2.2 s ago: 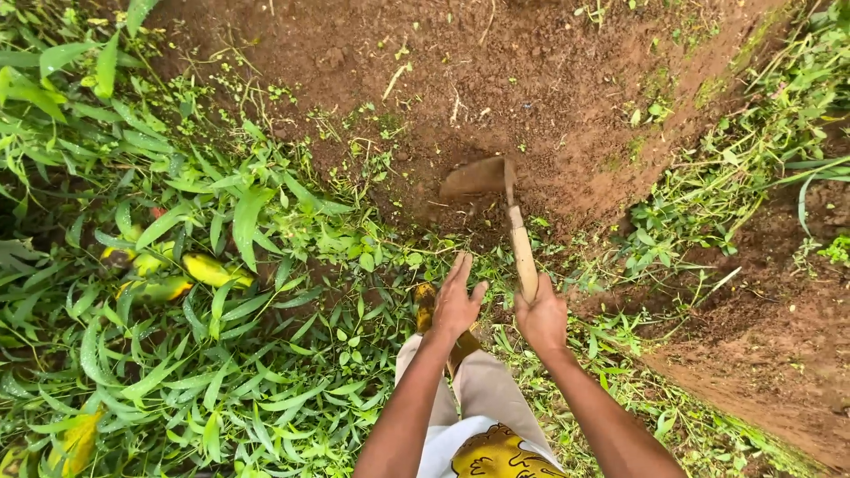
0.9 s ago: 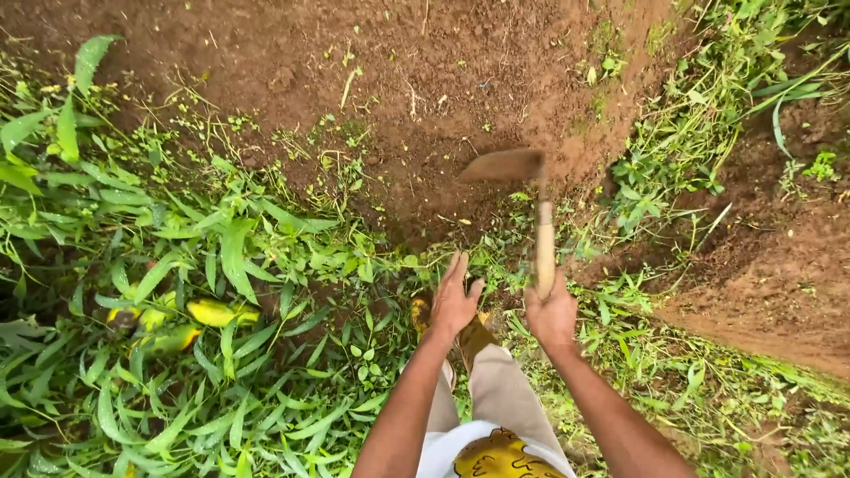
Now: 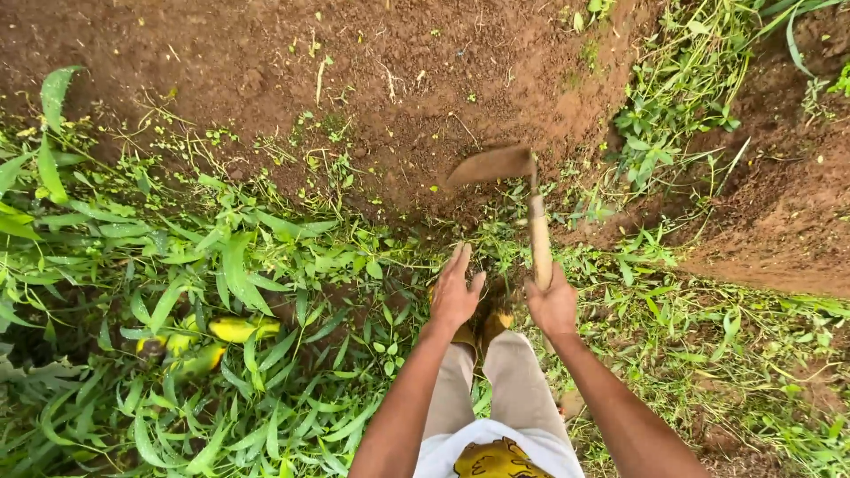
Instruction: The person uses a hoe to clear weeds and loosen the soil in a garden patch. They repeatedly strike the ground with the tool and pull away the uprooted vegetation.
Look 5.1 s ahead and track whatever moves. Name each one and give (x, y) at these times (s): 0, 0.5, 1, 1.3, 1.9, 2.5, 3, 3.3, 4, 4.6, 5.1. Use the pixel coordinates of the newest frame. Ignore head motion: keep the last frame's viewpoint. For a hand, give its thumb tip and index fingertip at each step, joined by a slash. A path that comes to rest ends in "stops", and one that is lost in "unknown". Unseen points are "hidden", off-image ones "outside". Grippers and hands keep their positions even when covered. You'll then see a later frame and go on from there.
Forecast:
small hoe with wooden handle: (537, 207) (570, 183) (567, 186) (547, 230) (572, 196) (573, 211) (557, 218) (553, 219) (550, 217) (563, 203) (554, 215)
left hand: (483, 272)/(468, 244) (496, 279)/(480, 252) (503, 288)/(484, 258) (502, 290)/(483, 260) (514, 262)/(491, 236) (514, 244)/(496, 231) (511, 254)/(494, 238) (509, 259)/(491, 239) (503, 261)/(495, 241) (482, 240)/(480, 237) (482, 243)/(483, 244)
right hand: (527, 281)/(533, 277) (543, 263)/(548, 261) (547, 267)/(548, 266) (550, 294)/(549, 292) (548, 267)/(550, 267) (539, 277)/(541, 271) (533, 286)/(536, 284) (529, 285)/(531, 283) (517, 280)/(521, 278) (515, 265)/(519, 258) (524, 270)/(513, 267)

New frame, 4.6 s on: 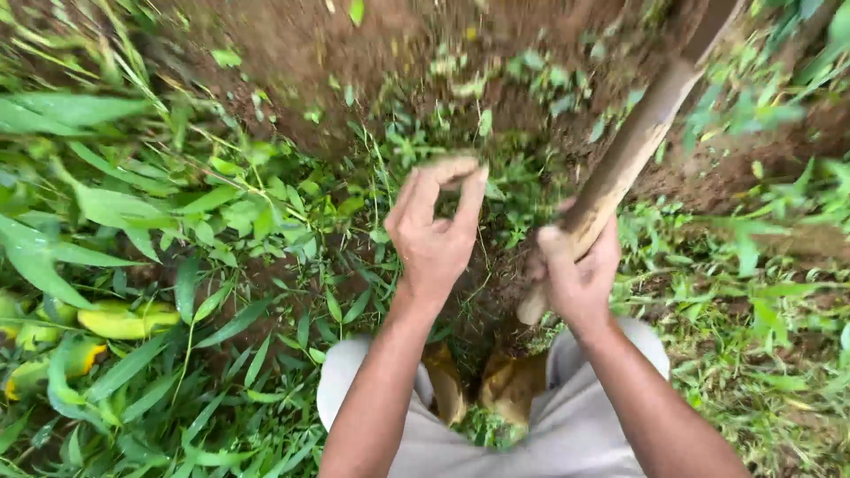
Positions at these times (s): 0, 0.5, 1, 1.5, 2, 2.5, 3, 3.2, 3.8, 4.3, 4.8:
small hoe with wooden handle: (675, 82) (642, 118) (648, 130) (636, 109) (582, 96) (544, 79) (517, 133) (522, 122) (517, 156) (577, 153) (573, 157)
left hand: (479, 171)/(475, 164) (478, 183)/(481, 182) (476, 192)/(478, 192) (463, 190)/(466, 188) (441, 192)/(447, 187) (436, 194)/(439, 187) (430, 196)/(433, 187) (430, 197)/(432, 189) (424, 198)/(427, 190) (429, 201)/(431, 193) (431, 200)/(435, 192)
right hand: (545, 231)/(555, 217) (561, 243)/(538, 236) (556, 247)/(538, 243) (525, 237)/(532, 232) (510, 232)/(518, 220) (485, 224)/(494, 214) (477, 245)/(488, 237) (478, 240)/(489, 233) (480, 257)/(492, 250) (489, 255)/(500, 250) (502, 259)/(512, 253)

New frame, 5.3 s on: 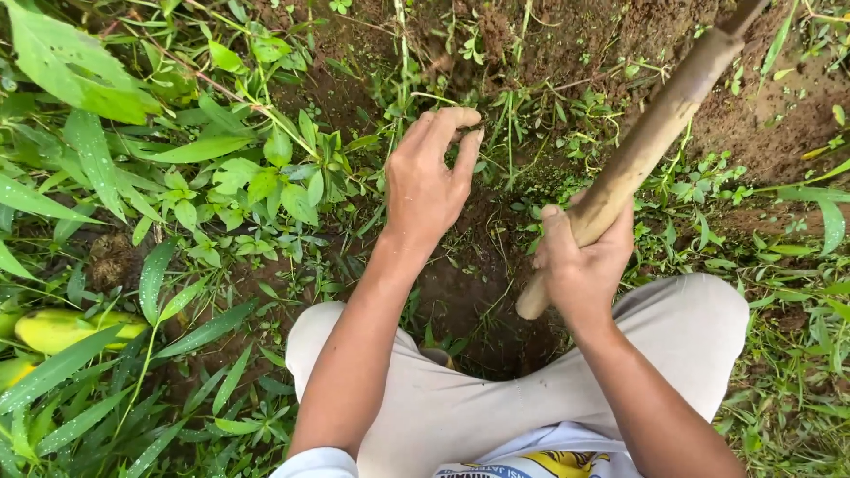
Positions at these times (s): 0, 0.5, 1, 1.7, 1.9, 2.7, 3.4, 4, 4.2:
small hoe with wooden handle: (709, 56) (605, 90) (665, 57) (645, 24) (540, 54) (575, 44) (633, 53) (627, 90) (584, 109)
left hand: (473, 133)/(478, 116) (469, 132)/(475, 116) (458, 130)/(462, 116) (447, 135)/(448, 120) (445, 138)/(446, 123) (445, 138)/(449, 123) stops
right hand: (554, 210)/(572, 195) (534, 227)/(547, 209) (544, 206)/(562, 194) (532, 183)/(550, 170) (509, 208)/(521, 188) (513, 206)/(530, 189) (534, 214)/(548, 196) (531, 224)/(546, 202) (526, 239)/(538, 222)

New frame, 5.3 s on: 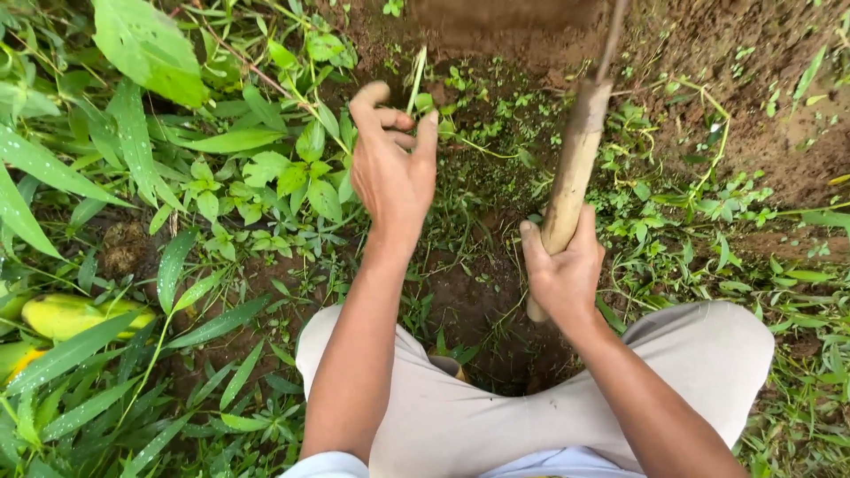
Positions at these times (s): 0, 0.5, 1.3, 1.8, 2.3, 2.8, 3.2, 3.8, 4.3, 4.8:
small hoe with wooden handle: (592, 102) (575, 78) (514, 101) (554, 115) (547, 143) (546, 143) (534, 143) (504, 164) (576, 144) (538, 158)
pale green weed stalk: (414, 90) (434, 102) (442, 114) (454, 134) (455, 136) (449, 148) (451, 154) (452, 161) stops
left hand: (427, 114)/(381, 93) (428, 125)/(430, 126) (433, 146)/(438, 150) (433, 165)/(441, 165) (435, 170)/(440, 168) (430, 177)/(437, 177) (430, 185)/(436, 187) (431, 190)/(435, 195) (432, 196)/(433, 196) (438, 193)/(437, 191)
right hand: (524, 224)/(548, 214) (527, 213)/(542, 199) (526, 222)/(537, 203) (529, 221)/(547, 210) (537, 227)/(554, 218) (532, 228)/(549, 217) (524, 227)/(542, 216) (529, 233)/(542, 215) (547, 222)/(562, 214) (541, 238)/(556, 225)

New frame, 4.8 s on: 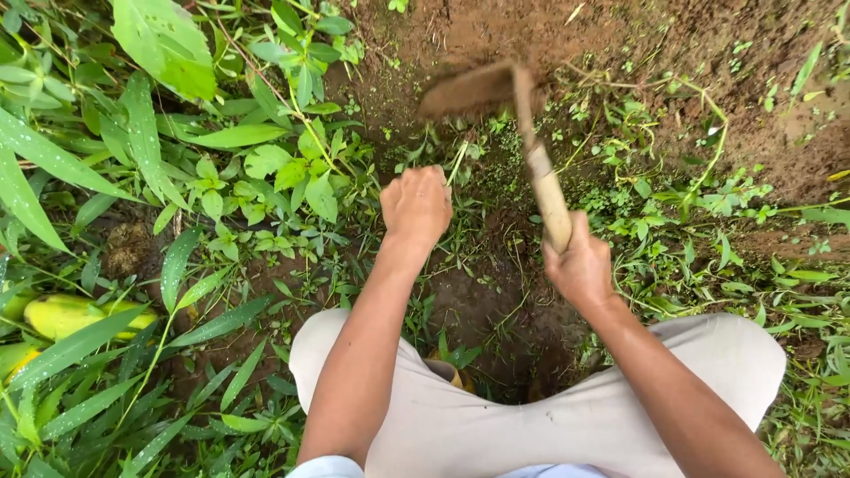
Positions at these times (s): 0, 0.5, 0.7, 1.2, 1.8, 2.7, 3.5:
small hoe with wooden handle: (538, 162) (515, 151) (509, 152) (504, 156) (495, 161) (593, 167) (604, 174)
pale green weed stalk: (457, 163) (458, 162) (458, 163) (459, 163) (463, 168) (466, 168) (493, 176)
left hand: (439, 196)/(438, 195) (444, 194)/(443, 193) (444, 195)/(442, 196) (445, 198)/(441, 195) (445, 201)/(444, 198) (444, 203)/(447, 195) (450, 204)/(470, 201)
right hand: (542, 242)/(557, 228) (532, 236)/(544, 219) (534, 234)/(545, 216) (532, 241)/(544, 221) (529, 246)/(538, 226) (556, 238)/(570, 230) (566, 241)/(578, 237)

